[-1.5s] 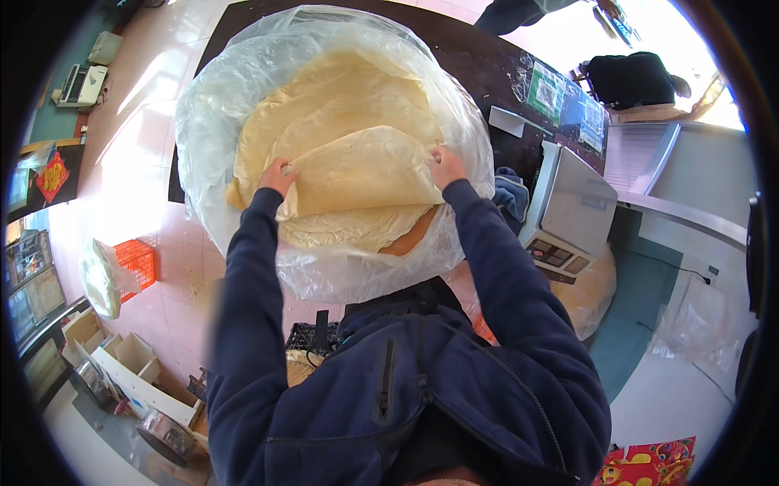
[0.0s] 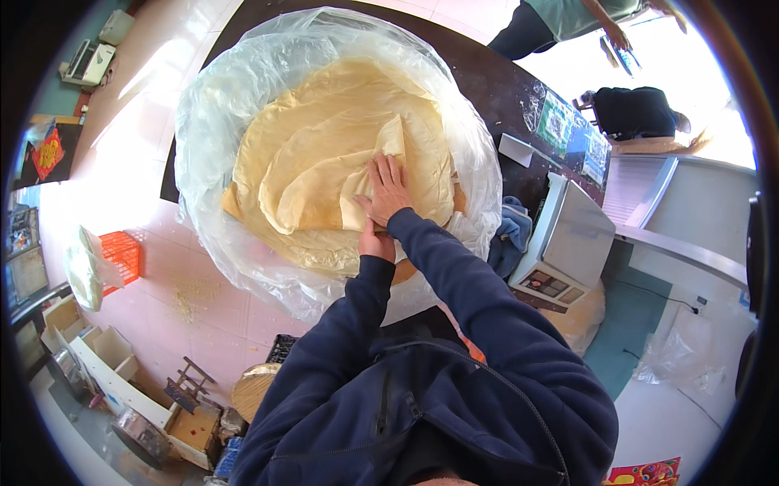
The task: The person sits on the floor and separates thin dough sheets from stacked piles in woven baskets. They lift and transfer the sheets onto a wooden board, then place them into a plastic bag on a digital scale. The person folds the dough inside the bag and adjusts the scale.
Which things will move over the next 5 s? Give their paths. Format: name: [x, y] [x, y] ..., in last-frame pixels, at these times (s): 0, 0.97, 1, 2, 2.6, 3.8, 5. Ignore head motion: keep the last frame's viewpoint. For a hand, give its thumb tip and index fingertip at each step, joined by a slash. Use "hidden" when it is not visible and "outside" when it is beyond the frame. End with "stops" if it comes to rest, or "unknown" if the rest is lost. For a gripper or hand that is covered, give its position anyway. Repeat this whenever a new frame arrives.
thin dough sheet: [347, 188] [368, 179] [369, 179] [433, 213] [582, 273] stops
clear plastic bag: hidden hidden hidden hidden hidden [675, 389] [583, 340]
left hand: [366, 214]/[380, 203] [369, 226]/[365, 204] [372, 227]/[366, 202] [369, 204]/[362, 171] [427, 167]/[426, 145] [580, 271]/[584, 258] [507, 301]/[512, 305]
right hand: [358, 197]/[374, 161] [372, 193]/[374, 188] [374, 194]/[376, 188] [490, 308]/[490, 304] [611, 348]/[605, 347] [608, 339]/[604, 340] [519, 308]/[516, 303]

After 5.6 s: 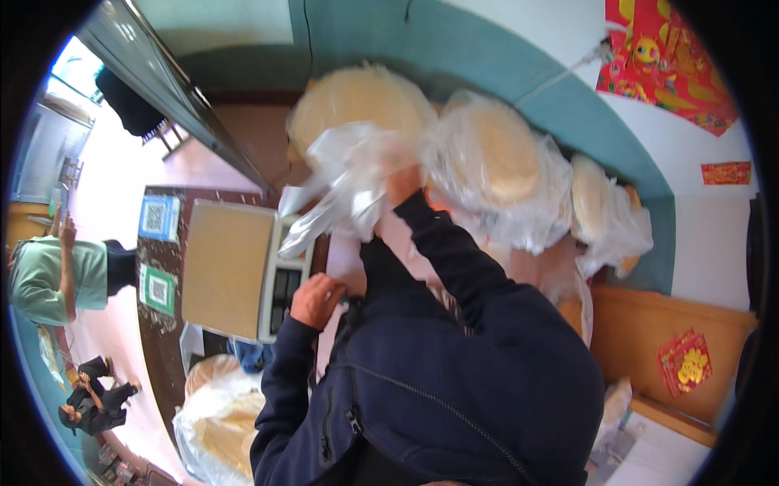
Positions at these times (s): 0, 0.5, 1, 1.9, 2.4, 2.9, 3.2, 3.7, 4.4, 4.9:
clear plastic bag: [347, 182] [397, 91] [405, 75] [405, 75] [405, 75] [405, 75] [405, 75] [405, 75] [405, 75] hidden
clear plastic bag: hidden hidden hidden outside outside outside outside outside [302, 140] [292, 239]
left hand: [338, 290]/[338, 286] [314, 31]/[315, 35] outside outside outside unknown
right hand: [379, 162]/[379, 150] [420, 122]/[421, 122] [423, 120]/[427, 116] outside outside outside outside [381, 8]/[365, 15] [306, 89]/[309, 110] [243, 181]/[254, 193]

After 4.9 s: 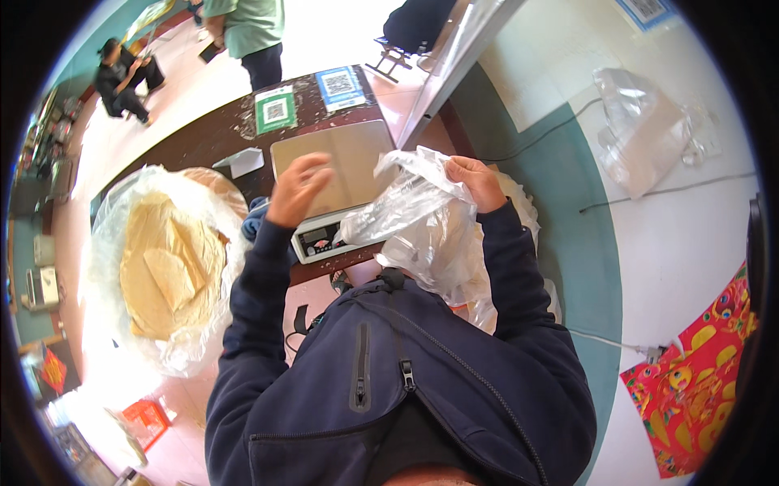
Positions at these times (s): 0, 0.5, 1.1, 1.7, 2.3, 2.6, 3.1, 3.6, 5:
clear plastic bag: [420, 219] [380, 218] [380, 220] [353, 228] [347, 223] [340, 215] [320, 210] [307, 213] [335, 162]
left hand: [336, 177]/[334, 168] [326, 191]/[336, 198] [350, 213]/[345, 221] [349, 214]/[348, 225] [336, 212]/[335, 218] [266, 205]/[270, 217] [207, 193]/[216, 209] [246, 222]/[241, 212] [264, 176]/[266, 173]
right hand: [450, 161]/[442, 173] [412, 157]/[404, 170] [402, 150]/[406, 150] [353, 237]/[361, 232] [367, 219]/[372, 222] [405, 191]/[412, 191] [428, 194]/[432, 190] [346, 134]/[337, 129] [392, 167]/[399, 161]

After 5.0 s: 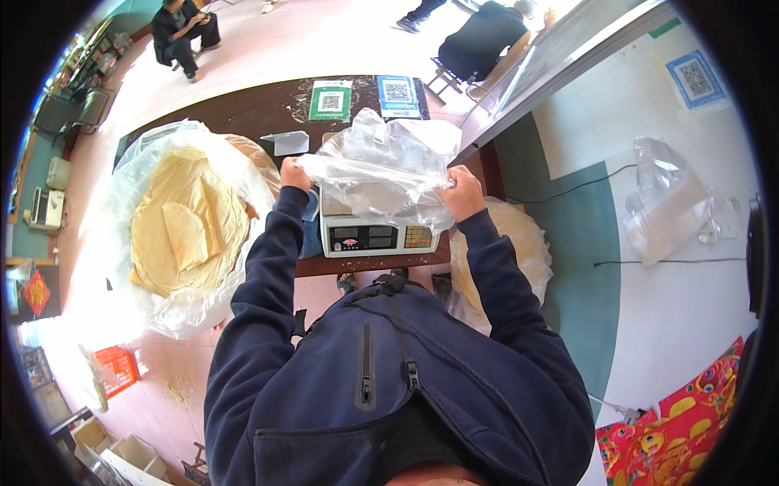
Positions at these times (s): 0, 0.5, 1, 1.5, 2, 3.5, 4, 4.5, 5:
clear plastic bag: [383, 168] [393, 189] [387, 181] [383, 165] [371, 165] [379, 177] [380, 175] [377, 177] [384, 174]
left hand: [308, 162]/[310, 160] [317, 181]/[316, 180] [300, 166]/[310, 169] [303, 149]/[309, 148] [299, 155]/[301, 164] [300, 202]/[301, 207] [304, 199]/[305, 207] [311, 221]/[306, 220] [354, 200]/[352, 171]
right hand: [438, 186]/[446, 182] [472, 178]/[466, 180] [471, 161]/[464, 160] [456, 154]/[451, 156] [430, 155]/[422, 161] [439, 208]/[439, 208] [440, 210]/[443, 211] [436, 216]/[438, 220] [415, 262]/[410, 240]

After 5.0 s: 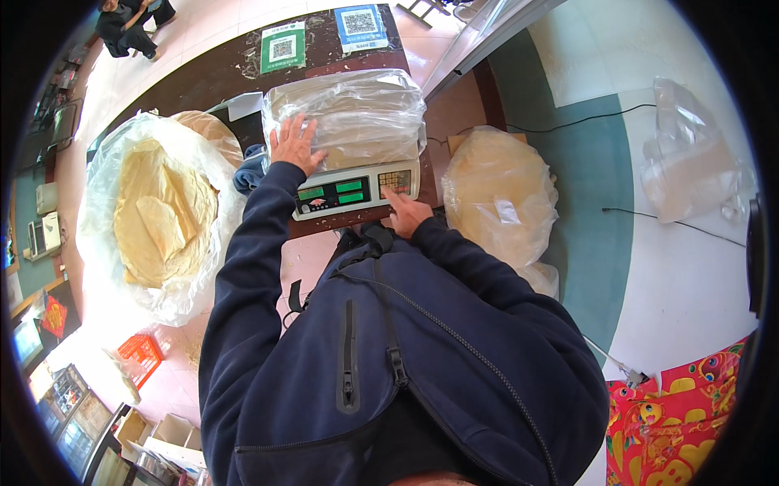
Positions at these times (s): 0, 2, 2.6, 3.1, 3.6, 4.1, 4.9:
thin dough sheet: [167, 222] [167, 222] [185, 206] [163, 214] [159, 205] [357, 112] [342, 115]
left hand: [319, 152]/[311, 122] [210, 234]/[199, 228] [189, 238]/[184, 240] [175, 240]/[176, 236] [138, 229]/[144, 219] [310, 121]/[314, 120] [204, 255]/[195, 246]
right hand: [397, 210]/[389, 187] [365, 223]/[349, 211] [198, 244]/[195, 235] [193, 229]/[180, 220] [174, 193]/[172, 181] [407, 111]/[409, 106] [210, 209]/[212, 210]

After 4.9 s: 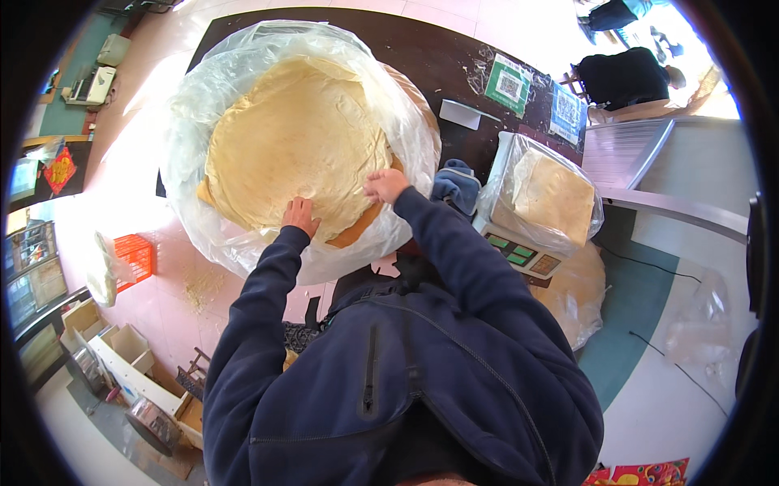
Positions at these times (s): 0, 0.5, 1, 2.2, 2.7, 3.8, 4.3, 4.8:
thin dough sheet: [298, 148] [293, 152] [297, 150] [292, 152] [304, 139] [475, 99] [414, 84] [230, 113]
left hand: [316, 218]/[311, 204] [321, 214]/[316, 201] [231, 166]/[218, 169] [252, 168]/[244, 154] [276, 189]/[260, 167] [371, 66]/[407, 92] [367, 73]/[395, 31] [193, 158]/[193, 147]
right hand: [365, 183]/[364, 185] [383, 170]/[390, 171] [374, 179]/[374, 188] [266, 140]/[274, 140] [359, 124]/[366, 127] unknown

